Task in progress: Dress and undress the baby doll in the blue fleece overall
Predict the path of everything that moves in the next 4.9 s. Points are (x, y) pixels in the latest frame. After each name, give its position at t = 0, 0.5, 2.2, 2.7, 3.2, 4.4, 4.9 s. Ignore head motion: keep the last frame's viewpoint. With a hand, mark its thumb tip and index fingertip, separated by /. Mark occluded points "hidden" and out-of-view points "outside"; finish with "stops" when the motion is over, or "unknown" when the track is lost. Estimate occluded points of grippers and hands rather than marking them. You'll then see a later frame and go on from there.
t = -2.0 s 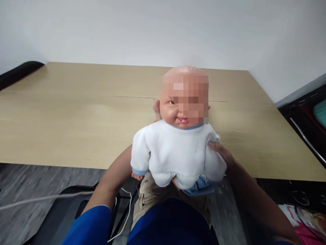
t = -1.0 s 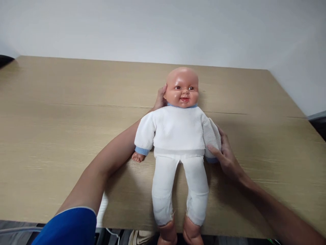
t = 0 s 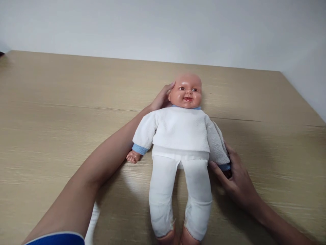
blue fleece overall: outside outside outside outside (216, 240) outside outside
left hand: (173, 78)/(185, 83) (176, 78)/(184, 83) (176, 83)/(175, 86) outside outside outside unknown
right hand: (210, 162)/(216, 143) (210, 162)/(216, 141) (209, 156)/(217, 136) unknown

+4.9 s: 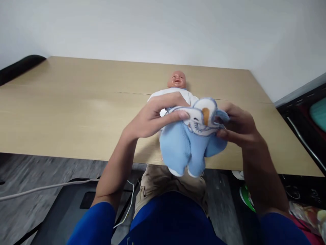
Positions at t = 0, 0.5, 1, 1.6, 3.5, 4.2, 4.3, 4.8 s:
blue fleece overall: (191, 136) (183, 109) (179, 103) (176, 96) (178, 134) (173, 128) (173, 124) (172, 117)
left hand: (194, 117)/(187, 119) (190, 71)/(184, 81) (181, 85)/(175, 85) (174, 97)/(172, 94) unknown
right hand: (211, 134)/(210, 125) (196, 103)/(200, 95) unknown

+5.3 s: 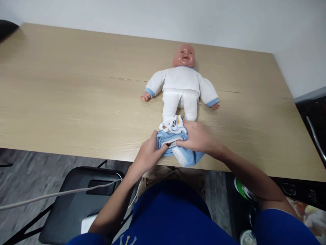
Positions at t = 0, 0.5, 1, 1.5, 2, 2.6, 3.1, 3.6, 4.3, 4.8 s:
blue fleece overall: (175, 139) (176, 138) (177, 126) (188, 131) (193, 128) (196, 131) (196, 129) (196, 125) (196, 123) (195, 137)
left hand: (167, 143)/(163, 139) (166, 140)/(164, 130) (165, 125)/(165, 121) (182, 120)/(177, 107) (205, 120)/(194, 116) (192, 137)/(190, 130) (188, 142)/(187, 134) (193, 132)/(195, 127) (195, 130)/(195, 127) (193, 135)/(194, 127)
right hand: (175, 140)/(174, 131) (175, 141)/(175, 127) (181, 132)/(181, 121) (194, 126)/(199, 116) (205, 125)/(193, 114) (208, 123)/(201, 126) (205, 130)/(194, 125) (211, 143)/(198, 132) (206, 122)/(202, 121) (196, 146)/(199, 144)

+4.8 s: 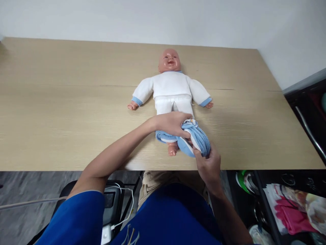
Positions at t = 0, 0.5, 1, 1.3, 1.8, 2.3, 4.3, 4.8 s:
baby doll in white outfit: (172, 93) (172, 93) (172, 93) (172, 93) (172, 93) (172, 93) (175, 97) (174, 99)
blue fleece overall: (191, 138) (190, 141) (192, 136) (190, 130) (183, 131) (177, 123) (175, 115) (173, 118)
left hand: (188, 137)/(188, 128) (180, 140)/(186, 124) (190, 139)/(193, 122) (186, 134)/(185, 129) (172, 135)/(171, 123) (166, 115)/(160, 112) (157, 112)/(157, 109) (153, 98)/(151, 102)
right hand: (192, 147)/(195, 145) (195, 149)/(194, 142) (196, 142)/(198, 139) (195, 137)/(203, 129) (199, 132)/(203, 130) (190, 108)/(190, 111) (192, 104)/(191, 104) (191, 103)/(196, 106)

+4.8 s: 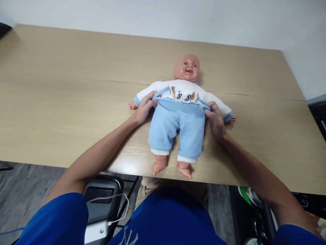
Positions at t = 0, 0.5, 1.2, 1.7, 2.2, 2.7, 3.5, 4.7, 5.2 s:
baby doll in white outfit: (182, 102) (182, 102) (185, 99) (182, 100) (181, 100) (181, 100) (181, 99) (179, 96) (179, 94)
left hand: (161, 99)/(157, 102) (164, 98)/(160, 100) (164, 95)/(163, 98) (161, 93)/(159, 98) (156, 89)/(156, 95) (155, 92)/(155, 92) (154, 101)/(154, 96) (154, 79)/(154, 86) unknown
right hand: (202, 108)/(206, 112) (194, 103)/(200, 106) (204, 100)/(206, 103) (200, 103)/(205, 108) (194, 95)/(200, 98) (160, 75)/(157, 75) (164, 82)/(155, 76) (164, 81)/(173, 85) (168, 76)/(177, 83)

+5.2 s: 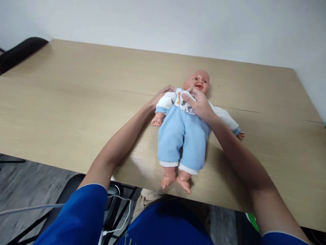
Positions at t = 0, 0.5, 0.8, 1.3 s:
right hand: (179, 92)/(186, 97) (182, 88)/(190, 97) (196, 97)/(201, 103) (192, 99)/(199, 104)

